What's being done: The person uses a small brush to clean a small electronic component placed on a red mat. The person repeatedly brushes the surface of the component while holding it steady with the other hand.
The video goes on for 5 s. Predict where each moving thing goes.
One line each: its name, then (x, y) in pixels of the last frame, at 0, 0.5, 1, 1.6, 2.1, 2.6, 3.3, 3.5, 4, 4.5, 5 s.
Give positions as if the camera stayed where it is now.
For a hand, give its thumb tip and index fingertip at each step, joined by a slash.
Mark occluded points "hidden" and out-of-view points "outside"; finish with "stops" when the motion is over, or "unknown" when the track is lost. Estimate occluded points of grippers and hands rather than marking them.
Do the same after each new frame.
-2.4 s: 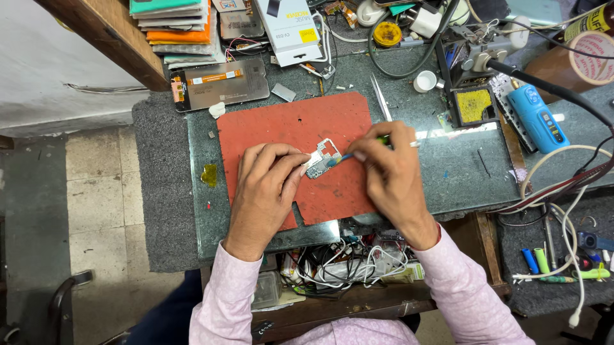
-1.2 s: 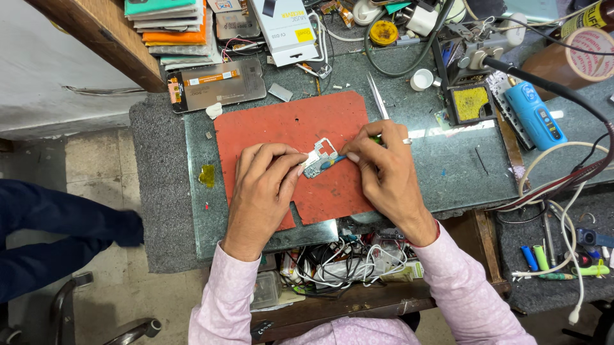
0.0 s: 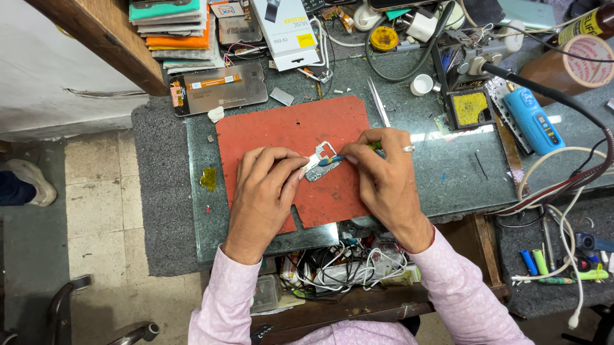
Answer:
blue and green toothbrush: (345, 156) (342, 160) (333, 167) (340, 160) (333, 167) (337, 162) (341, 161) (341, 160) (331, 170) (345, 157) (339, 161)
right hand: (357, 160)/(346, 149) (355, 163)/(340, 155) (348, 173)/(332, 165) (354, 165)/(338, 157) (350, 172)/(333, 165) (352, 168)/(336, 160) (357, 169)/(339, 160) (359, 165)/(341, 158) (346, 173)/(331, 167) (358, 161)/(345, 151) (356, 166)/(339, 159)

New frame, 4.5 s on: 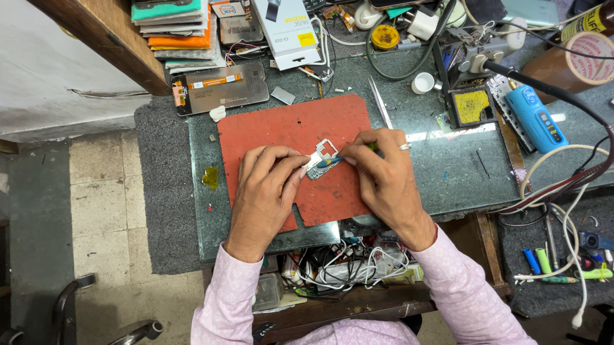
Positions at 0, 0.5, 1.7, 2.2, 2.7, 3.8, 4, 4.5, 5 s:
blue and green toothbrush: (345, 156) (339, 161) (342, 158) (332, 167) (343, 158) (344, 157) (338, 161) (338, 161) (345, 156)
right hand: (358, 160)/(345, 151) (356, 165)/(339, 159) (360, 164)/(341, 156) (348, 170)/(332, 164) (359, 164)/(341, 155) (355, 161)/(341, 152) (351, 163)/(339, 156) (351, 166)/(337, 158) (358, 159)/(343, 150)

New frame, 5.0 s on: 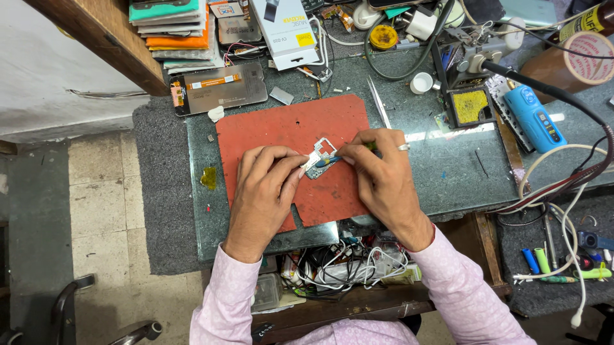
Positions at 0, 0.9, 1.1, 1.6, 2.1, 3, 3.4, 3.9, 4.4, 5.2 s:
blue and green toothbrush: (343, 156) (344, 156) (333, 165) (332, 167) (349, 154) (352, 153) (345, 158) (347, 155) (344, 162) (343, 178)
right hand: (357, 160)/(342, 150) (355, 159)/(343, 150) (348, 168)/(334, 159) (349, 169)/(334, 162) (361, 155)/(348, 148) (363, 155)/(352, 149) (358, 163)/(347, 158) (361, 158)/(348, 149) (353, 171)/(340, 155) (340, 185)/(337, 169)

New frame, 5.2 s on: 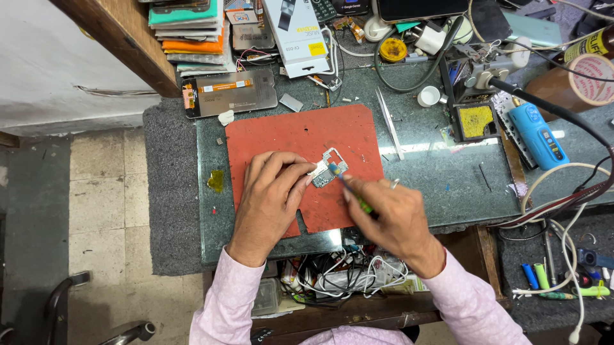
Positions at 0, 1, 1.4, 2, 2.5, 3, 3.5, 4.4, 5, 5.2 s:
blue and green toothbrush: (350, 188) (348, 189) (346, 195) (350, 191) (344, 197) (341, 198) (343, 194) (350, 178) (354, 156) (352, 159)
metal tweezers: (390, 123) (390, 123) (390, 123) (390, 123) (390, 123) (390, 123) (390, 123) (390, 123) (373, 109) (385, 116)
right hand: (347, 194)/(345, 178) (345, 197)/(346, 184) (346, 201)/(345, 187) (349, 196)/(347, 182) (345, 203)/(341, 189) (342, 203)/(340, 191) (344, 202)/(342, 189) (355, 183)/(354, 174) (356, 158)/(356, 151) (356, 160)/(350, 154)

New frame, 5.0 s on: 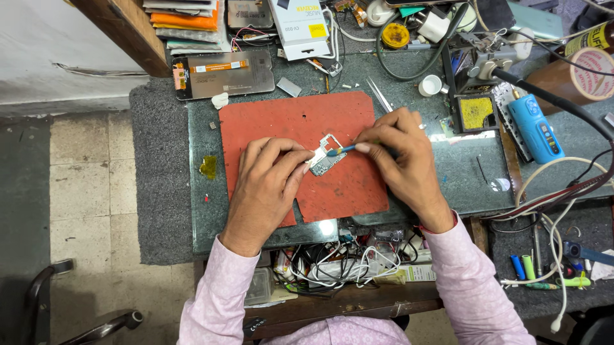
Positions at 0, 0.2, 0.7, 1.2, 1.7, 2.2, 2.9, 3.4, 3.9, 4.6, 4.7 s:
blue and green toothbrush: (356, 147) (354, 150) (344, 162) (346, 159) (347, 160) (348, 158) (353, 151) (352, 155) (346, 162) (347, 161) (356, 154)
metal tweezers: (381, 98) (396, 105) stops
right hand: (359, 149)/(359, 142) (359, 151)/(352, 145) (356, 158)/(349, 151) (354, 156)/(348, 150) (352, 157)/(348, 151) (355, 154)/(349, 147) (356, 152)/(350, 148) (353, 157)/(348, 151) (350, 159)/(347, 152) (352, 159)/(349, 153) (355, 159)/(351, 153)

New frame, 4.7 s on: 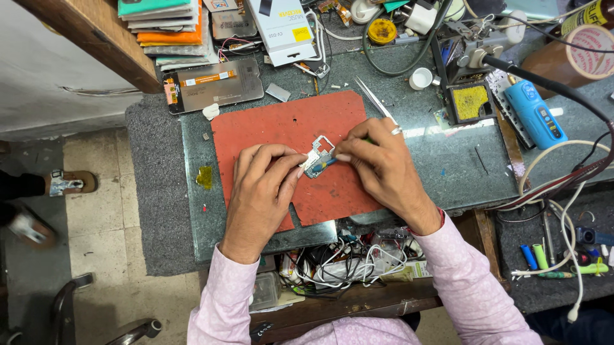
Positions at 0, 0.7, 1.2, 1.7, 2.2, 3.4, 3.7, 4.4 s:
blue and green toothbrush: (342, 155) (343, 154) (343, 159) (352, 142) (339, 153) (342, 146) (341, 145) (337, 151)
small phone circuit board: (318, 156) (318, 156) (319, 161) (312, 174) (298, 159) (310, 164) (308, 161) (310, 157)
left hand: (301, 172)/(302, 158) (301, 172)/(302, 158) (306, 176)/(302, 161) (306, 198)/(310, 161) (316, 181)/(281, 138) (302, 187)/(297, 147) (301, 184)/(295, 147) (305, 181)/(299, 152)
right hand: (342, 160)/(337, 154) (347, 153)/(340, 148) (348, 156)/(344, 148) (359, 141)/(356, 133) (348, 157)/(345, 146) (362, 153)/(340, 146) (364, 151)/(340, 141) (359, 154)/(339, 148)

